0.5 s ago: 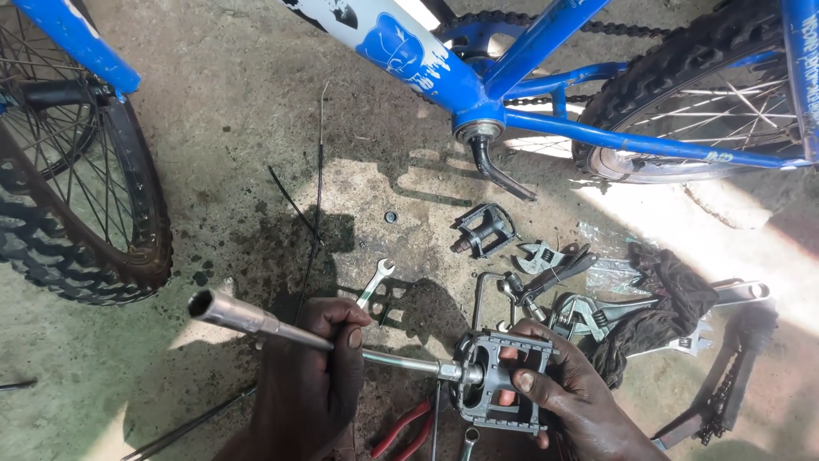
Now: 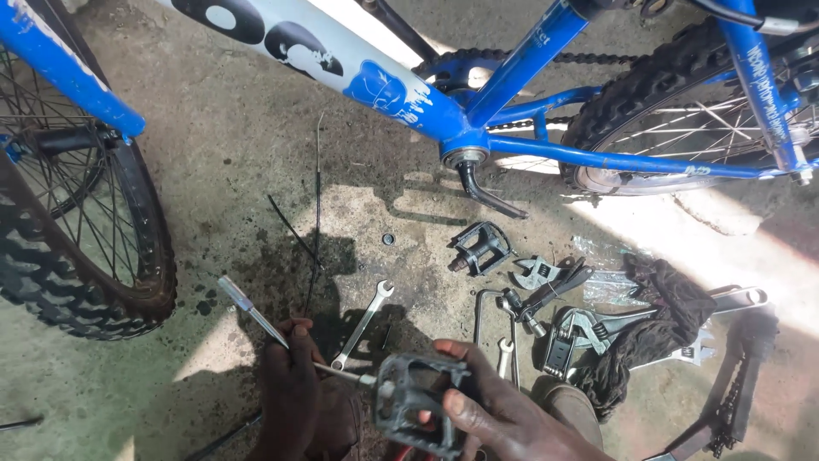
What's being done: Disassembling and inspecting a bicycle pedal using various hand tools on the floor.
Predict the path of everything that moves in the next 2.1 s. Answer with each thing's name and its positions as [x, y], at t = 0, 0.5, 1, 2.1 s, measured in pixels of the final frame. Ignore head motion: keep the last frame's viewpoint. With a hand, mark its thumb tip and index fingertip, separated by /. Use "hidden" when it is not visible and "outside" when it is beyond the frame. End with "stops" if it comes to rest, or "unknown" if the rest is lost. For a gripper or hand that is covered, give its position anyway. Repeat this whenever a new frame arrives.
T-handle socket wrench: [294, 351] [275, 369] [289, 347] [350, 356]
dark grey bicycle pedal: [421, 403] [376, 410] [402, 384] [439, 345]
left hand: [300, 335]/[312, 329] [282, 353]/[300, 349] [299, 335]/[316, 328] [357, 352]/[357, 360]
right hand: [458, 390]/[430, 348] [437, 336]/[439, 328] [409, 316]/[407, 291] [458, 336]/[459, 327]

